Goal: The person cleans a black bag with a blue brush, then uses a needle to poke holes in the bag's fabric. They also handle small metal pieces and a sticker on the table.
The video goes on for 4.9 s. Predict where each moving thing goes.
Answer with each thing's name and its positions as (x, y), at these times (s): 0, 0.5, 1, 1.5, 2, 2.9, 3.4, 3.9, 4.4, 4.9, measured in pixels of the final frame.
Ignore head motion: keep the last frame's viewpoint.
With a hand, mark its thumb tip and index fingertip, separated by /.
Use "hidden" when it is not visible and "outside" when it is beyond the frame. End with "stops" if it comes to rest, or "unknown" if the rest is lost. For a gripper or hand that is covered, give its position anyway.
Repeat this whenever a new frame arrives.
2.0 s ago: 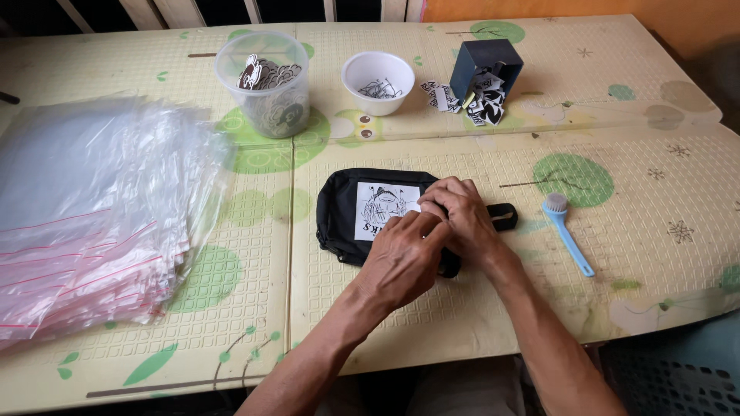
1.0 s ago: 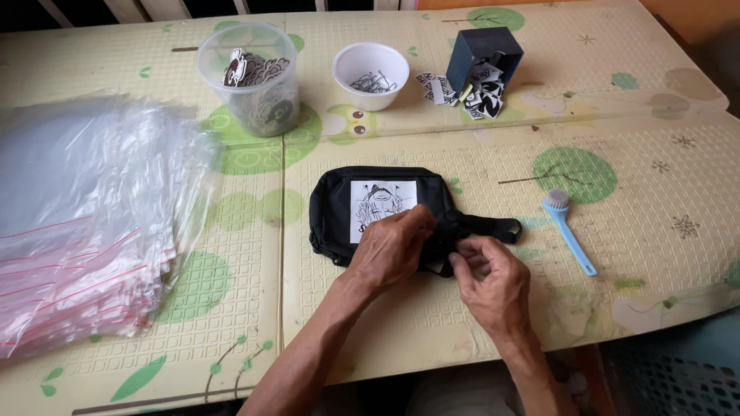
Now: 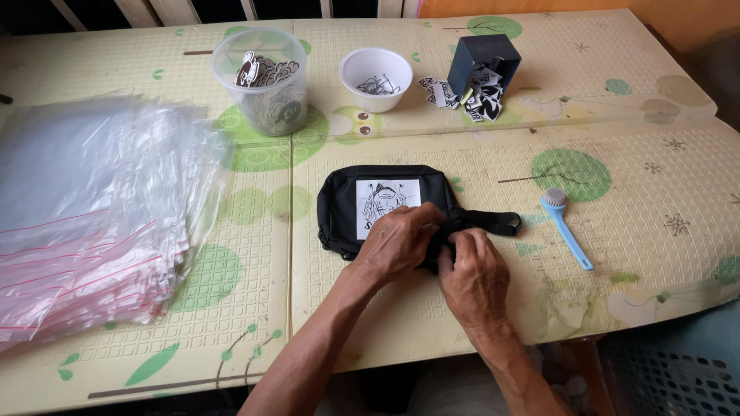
left hand: (432, 228)/(437, 224) (435, 224)/(439, 215) (429, 223)/(431, 217) (429, 225)/(431, 219) (433, 226)/(433, 221) (437, 224)/(434, 221) (436, 242)/(442, 237) (429, 244)/(428, 245) stops
right hand: (445, 250)/(452, 242) (448, 249)/(453, 246) (449, 246)/(451, 243) (424, 251)/(426, 252) (455, 234)/(455, 229) (449, 241)/(456, 242) (460, 241)/(471, 233) (450, 240)/(457, 237) (455, 231)/(461, 227) (457, 237)/(465, 227)

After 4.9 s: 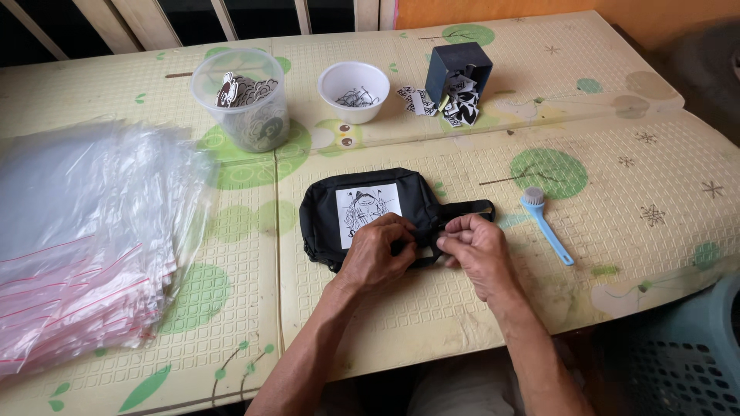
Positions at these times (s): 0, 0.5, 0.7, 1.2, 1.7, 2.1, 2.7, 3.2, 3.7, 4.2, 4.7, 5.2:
left hand: (413, 249)/(412, 246) (419, 262)/(417, 258) (419, 262)/(415, 258) (412, 263)/(418, 260) (418, 265)/(415, 263) (418, 264)/(417, 258) (397, 250)/(411, 246) (397, 255)/(412, 235) (399, 258)/(408, 234) (387, 247)/(402, 235) (392, 252)/(403, 235) (394, 241)/(396, 246)
right hand: (439, 240)/(447, 230) (447, 239)/(447, 232) (440, 241)/(438, 237) (440, 251)/(437, 255) (426, 252)/(428, 247) (427, 246)/(434, 241) (434, 236)/(440, 238) (424, 239)/(434, 236) (413, 249)/(418, 252) (412, 247)/(419, 241) (408, 243)/(409, 248) (417, 245)/(421, 254)

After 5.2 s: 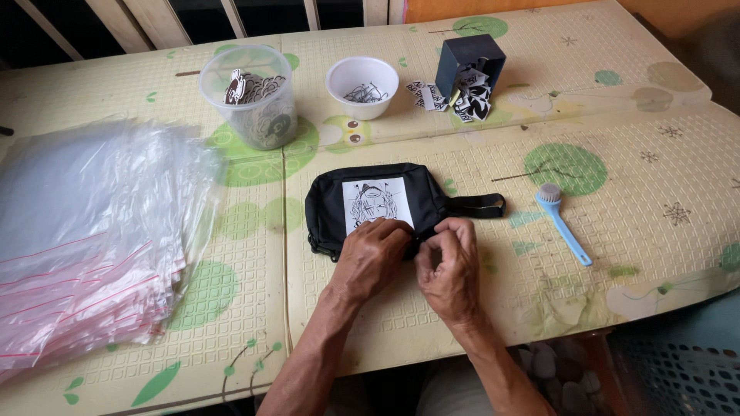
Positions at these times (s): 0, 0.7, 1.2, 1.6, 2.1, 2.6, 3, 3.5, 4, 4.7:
small metal safety pin: hidden hidden hidden hidden hidden (373, 87) (377, 143) (379, 133) (365, 158) (362, 157)
left hand: (405, 239)/(407, 245) (403, 248)/(401, 245) (407, 207)/(396, 219) (400, 187)/(396, 203) (395, 181)/(395, 201) (344, 126)/(345, 123) (384, 149)/(382, 142) (369, 132)/(360, 129) (366, 141)/(348, 135) (361, 133)/(344, 130)
right hand: (428, 244)/(432, 254) (441, 204)/(451, 210) (406, 180)/(407, 180) (385, 69)/(381, 70) (378, 80)/(367, 76) (387, 66)/(387, 52) (389, 126)/(392, 112) (399, 119)/(390, 111) (372, 159)/(367, 149) (367, 165)/(359, 164)

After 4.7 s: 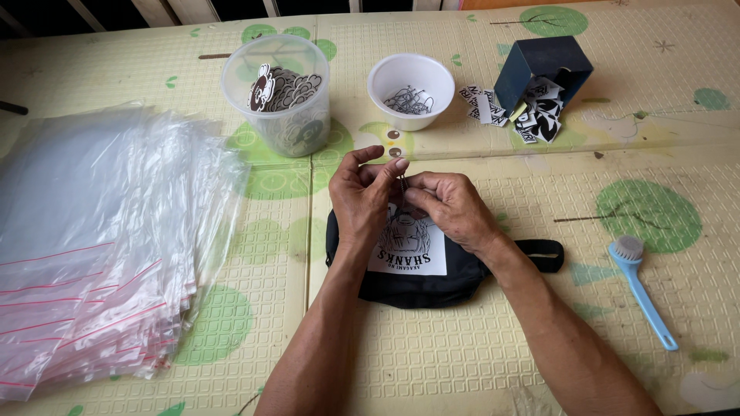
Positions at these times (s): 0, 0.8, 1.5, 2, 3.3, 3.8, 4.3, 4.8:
small metal safety pin: (402, 184) (403, 189) (406, 190) (402, 190) (409, 174) (406, 195) (445, 220) (496, 253)
left hand: (405, 159)/(384, 150) (416, 166)/(387, 146) (407, 170)/(381, 147) (398, 168)/(367, 145) (408, 165)/(391, 151) outside/(633, 399) outside (482, 263)/(466, 239)
right hand: (406, 192)/(397, 189) (399, 192)/(399, 185) (406, 205)/(405, 198) (402, 206)/(399, 188) (417, 176)/(414, 177) (415, 191)/(417, 200) (428, 179)/(427, 183) (506, 256)/(502, 262)

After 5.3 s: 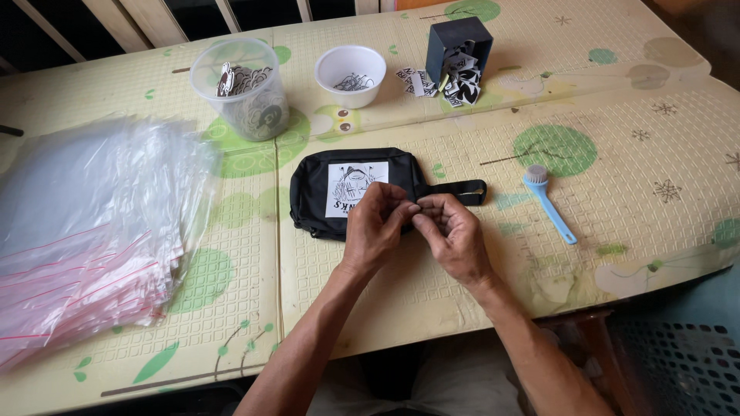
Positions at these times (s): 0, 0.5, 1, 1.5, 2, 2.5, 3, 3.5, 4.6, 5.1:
small metal safety pin: (415, 209) (415, 211) (422, 205) (406, 210) (409, 207) (409, 209) (401, 211) (400, 210) (399, 208) (408, 212)
left hand: (414, 205)/(402, 196) (414, 206)/(400, 202) (394, 227)/(396, 208) (385, 204)/(395, 207) (399, 221)/(399, 214) (395, 214)/(396, 213) (396, 214)/(395, 213) (394, 212)/(396, 213) (393, 207)/(393, 211) (391, 206)/(392, 210)
right hand: (416, 216)/(416, 207) (417, 214)/(418, 212) (432, 202)/(430, 206) (414, 204)/(412, 208) (417, 204)/(415, 210) (412, 209)/(413, 213) (407, 212)/(408, 213) (406, 212)/(408, 214) (407, 208)/(409, 212) (399, 213)/(399, 209)

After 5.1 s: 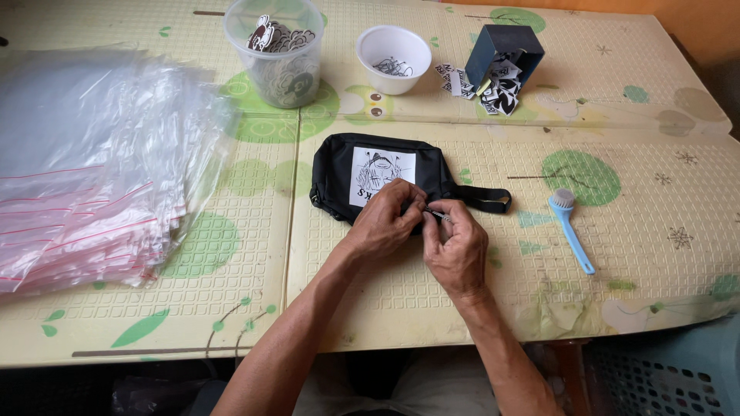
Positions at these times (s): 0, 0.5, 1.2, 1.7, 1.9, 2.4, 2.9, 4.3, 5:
small metal safety pin: (438, 214) (423, 196) (426, 202) (425, 197) (426, 200) (412, 184) (415, 184) hidden hidden
skull-and-crossbones paper tag: (261, 34) (261, 34) (261, 34) (261, 34) (261, 34) (261, 34) (261, 34) (264, 11) (390, 133)
left hand: (421, 205)/(421, 210) (412, 194)/(410, 184) (422, 205)/(423, 190) (418, 199)/(421, 193) (418, 199)/(421, 192) (409, 182)/(407, 175) (417, 181)/(409, 174) (259, 8)/outside (372, 129)/(365, 112)
right hand: (429, 214)/(430, 210) (429, 199)/(428, 200) (429, 204)/(426, 206) (428, 203)/(426, 204) (429, 203)/(427, 205) (415, 186)/(416, 191) (423, 189)/(421, 189) stops

